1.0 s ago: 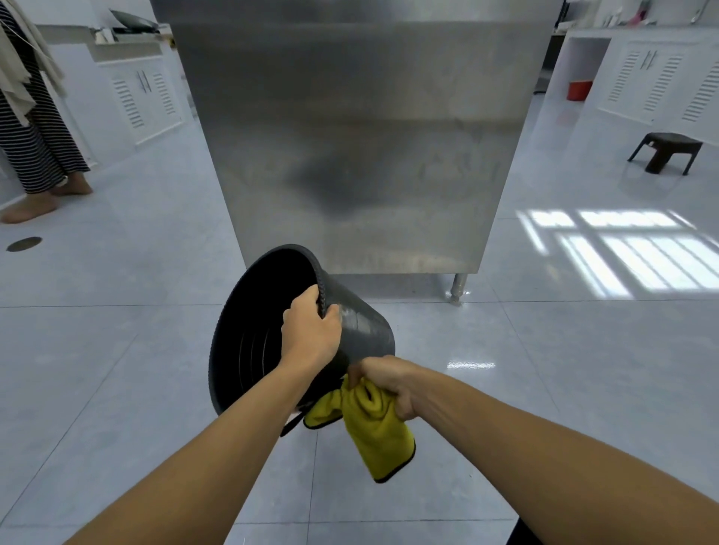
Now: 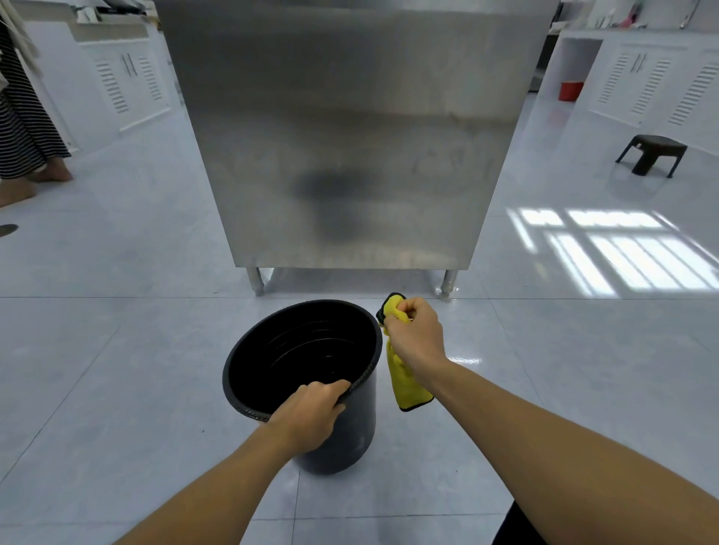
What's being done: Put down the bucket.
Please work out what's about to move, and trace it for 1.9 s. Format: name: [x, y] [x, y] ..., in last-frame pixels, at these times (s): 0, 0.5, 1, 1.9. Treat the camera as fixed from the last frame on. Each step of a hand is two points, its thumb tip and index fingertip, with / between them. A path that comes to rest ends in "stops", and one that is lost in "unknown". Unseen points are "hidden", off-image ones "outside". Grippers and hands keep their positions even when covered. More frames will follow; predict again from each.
black plastic bucket: [309, 376] [310, 383] [313, 389] [318, 389]
yellow rag: [404, 365] [388, 378] [396, 408] [397, 413]
left hand: [344, 397]/[349, 385] [352, 423]/[356, 416] [362, 465]/[357, 424] [359, 461]/[347, 438]
right hand: [393, 319]/[396, 316] [364, 344]/[365, 333] [361, 380]/[357, 355] [375, 368]/[398, 382]

